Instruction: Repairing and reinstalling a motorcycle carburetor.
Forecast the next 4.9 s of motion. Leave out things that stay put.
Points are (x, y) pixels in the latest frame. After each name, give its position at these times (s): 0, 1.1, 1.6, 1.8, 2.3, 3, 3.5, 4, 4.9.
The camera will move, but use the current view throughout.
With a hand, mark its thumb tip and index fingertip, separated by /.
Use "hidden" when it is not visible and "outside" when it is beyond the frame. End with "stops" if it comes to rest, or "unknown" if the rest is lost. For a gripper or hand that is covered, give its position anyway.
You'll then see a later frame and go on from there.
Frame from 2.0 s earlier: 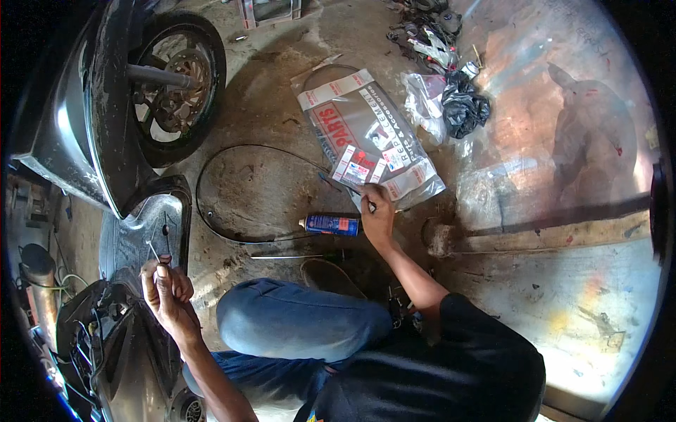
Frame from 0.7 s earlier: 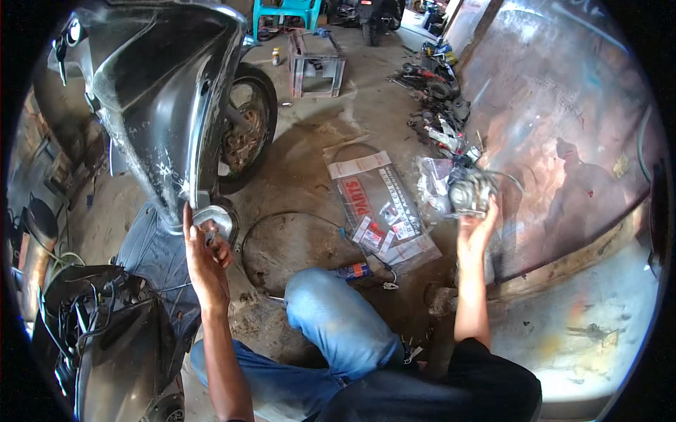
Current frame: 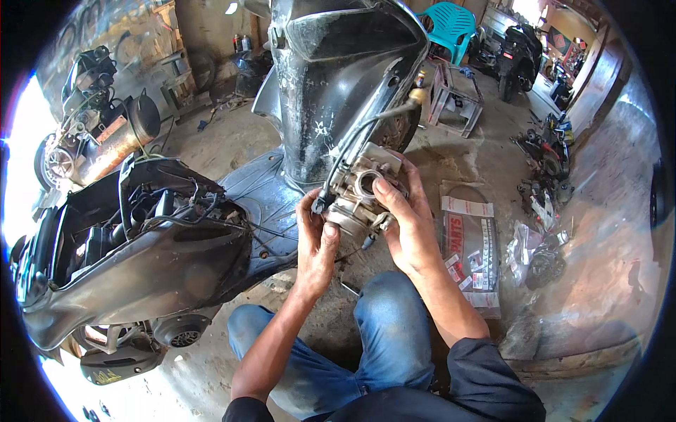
metal carburetor with hose: (361, 197) (322, 194) (305, 201) (313, 200) (365, 224) (380, 242) (380, 247) (398, 251) (380, 211)
black throttle cable with metal elbow: (290, 234) (299, 234) (294, 236) (297, 244) (305, 270) (306, 271) (309, 264) (308, 244) (315, 247)
left hand: (337, 224)/(316, 193) (322, 224)/(331, 204) (300, 228)/(319, 210) (317, 222)/(320, 210) (385, 243)/(347, 227) (391, 262)/(348, 231) (393, 258)/(360, 253) (379, 223)/(357, 220) (378, 215)/(354, 219)
right hand: (380, 185)/(390, 155) (363, 224)/(353, 228) (359, 218)/(350, 214) (361, 217)/(359, 203) (389, 249)/(390, 250) (390, 277)/(386, 271) (406, 262)/(411, 238) (406, 259)/(407, 233) (389, 214)/(391, 201)

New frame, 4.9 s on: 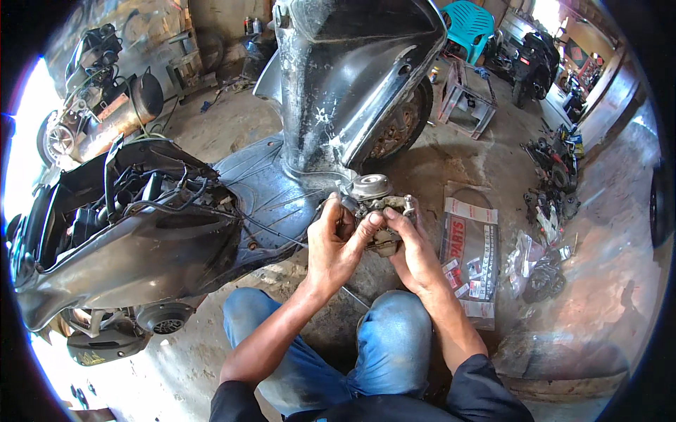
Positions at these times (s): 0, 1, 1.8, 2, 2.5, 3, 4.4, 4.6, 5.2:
left hand: (376, 215)/(349, 217) (368, 224)/(358, 222) (361, 223)/(350, 221) (357, 222)/(353, 225) (336, 204)/(341, 210) (343, 212)/(341, 208) (357, 225)/(358, 202) (360, 225)/(359, 200) (361, 230)/(360, 203)

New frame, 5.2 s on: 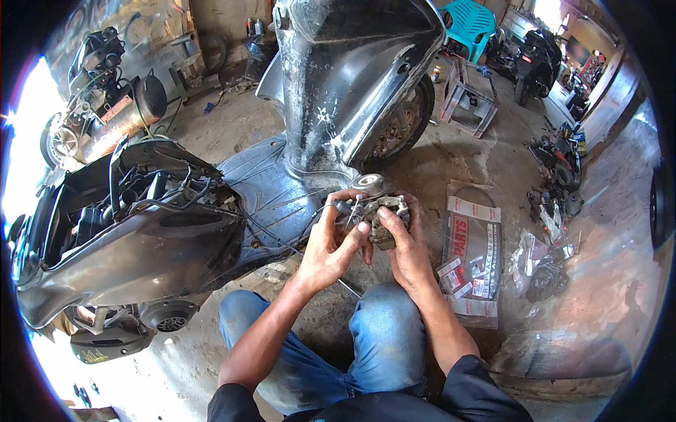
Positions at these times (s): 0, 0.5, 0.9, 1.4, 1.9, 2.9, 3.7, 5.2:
metal carburetor with hose: (376, 209) (377, 206) (373, 209) (426, 194) (392, 193) (350, 198) (344, 196) (363, 208)
black throttle cable with metal elbow: (301, 252) (295, 249) (294, 249) (335, 232) (335, 196) (300, 238) (288, 245) (296, 246)
left hand: (362, 227)/(361, 201) (334, 200)/(351, 203) (333, 206)/(341, 211) (382, 231)/(384, 236) (359, 203)/(346, 186) (353, 202)/(317, 174) (347, 194)/(323, 178) (372, 227)/(335, 181)
right hand: (384, 213)/(392, 193) (386, 209)/(393, 195) (381, 209)/(389, 195) (443, 193)/(433, 186) (392, 215)/(410, 177) (381, 230)/(396, 194) (394, 209)/(393, 203) (368, 236)/(350, 173)

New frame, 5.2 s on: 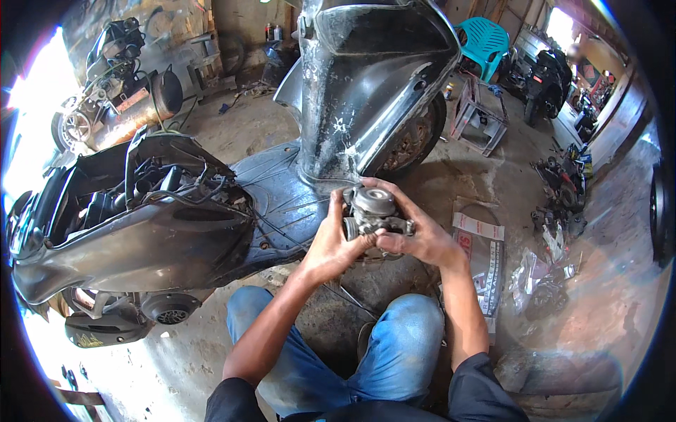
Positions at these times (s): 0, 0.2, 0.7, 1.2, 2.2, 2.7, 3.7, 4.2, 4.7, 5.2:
metal carburetor with hose: (374, 216) (378, 217) (406, 205) (396, 203) (394, 203) (393, 203) (399, 202) (393, 216) (368, 230) (362, 235)
black throttle cable with metal elbow: (306, 249) (309, 247) (320, 244) (332, 266) (331, 267) (328, 269) (319, 260) (334, 224) (312, 208) (313, 220)
left hand: (382, 235)/(347, 190) (384, 235)/(358, 188) (367, 215)/(361, 239) (385, 233)/(377, 249) (388, 232)/(380, 256) (386, 231)/(377, 262) (388, 233)/(372, 254) (360, 224)/(345, 218) (335, 204)/(325, 227) (332, 197)/(324, 228)
right hand: (379, 242)/(364, 182) (377, 233)/(376, 190) (431, 189)/(432, 178) (422, 190)/(425, 178) (421, 192)/(424, 184) (418, 193)/(420, 183) (432, 194)/(430, 186) (406, 200)/(404, 182) (367, 223)/(369, 202) (359, 228)/(357, 210)

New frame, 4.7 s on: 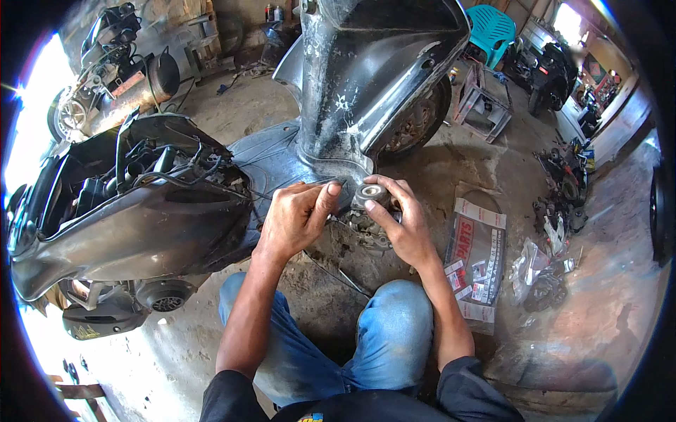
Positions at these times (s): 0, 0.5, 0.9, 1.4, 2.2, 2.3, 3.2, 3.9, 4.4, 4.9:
metal carburetor with hose: (371, 212) (365, 217) (359, 221) (361, 222) (370, 216) stops
black throttle cable with metal elbow: (312, 188) (313, 201) (319, 202) (319, 203) (327, 199) (327, 202) (329, 207) (331, 207) (331, 209) (328, 217)
left hand: (337, 184)/(325, 208) (333, 176)/(325, 209) (340, 179)/(329, 219) (348, 194)/(332, 219) (340, 217)/(326, 179) (341, 220)/(326, 179) (342, 233)/(338, 195) (342, 234)/(341, 190) (349, 232)/(341, 182) (348, 240)/(344, 213)
right hand: (370, 205)/(372, 183) (361, 210)/(359, 191) (353, 216)/(352, 195) (355, 215)/(353, 195) (371, 201)/(367, 188) (371, 200)/(367, 187) (371, 202)/(363, 187) stops

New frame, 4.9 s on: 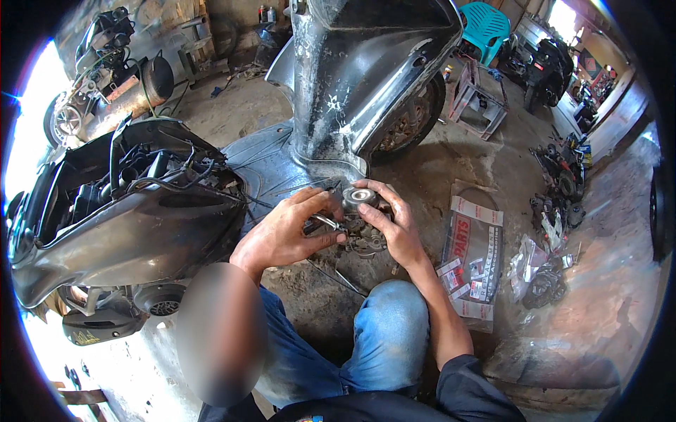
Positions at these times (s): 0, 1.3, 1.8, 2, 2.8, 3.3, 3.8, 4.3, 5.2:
metal carburetor with hose: (362, 219) (364, 216) (367, 212) (364, 214) (351, 205) (340, 186) (338, 192) (341, 198) (336, 198)
black throttle cable with metal elbow: (321, 218) (314, 198) (315, 190) (310, 197) (301, 206) (299, 198) (291, 202) (288, 209) (285, 214)
left hand: (342, 241)/(337, 215) (344, 203)/(335, 196) (354, 236)/(343, 231) (338, 226)/(329, 215) (340, 192)/(338, 170) (325, 172)/(322, 161) (312, 176)/(322, 167) (306, 181)/(336, 178) (299, 181)/(313, 172)
right hand: (363, 208)/(359, 187) (367, 200)/(360, 181) (371, 194)/(367, 176) (365, 198)/(363, 180) (351, 189)/(344, 167) (350, 207)/(354, 193) (342, 211)/(344, 198) (338, 220)/(338, 203) (336, 222)/(333, 206)

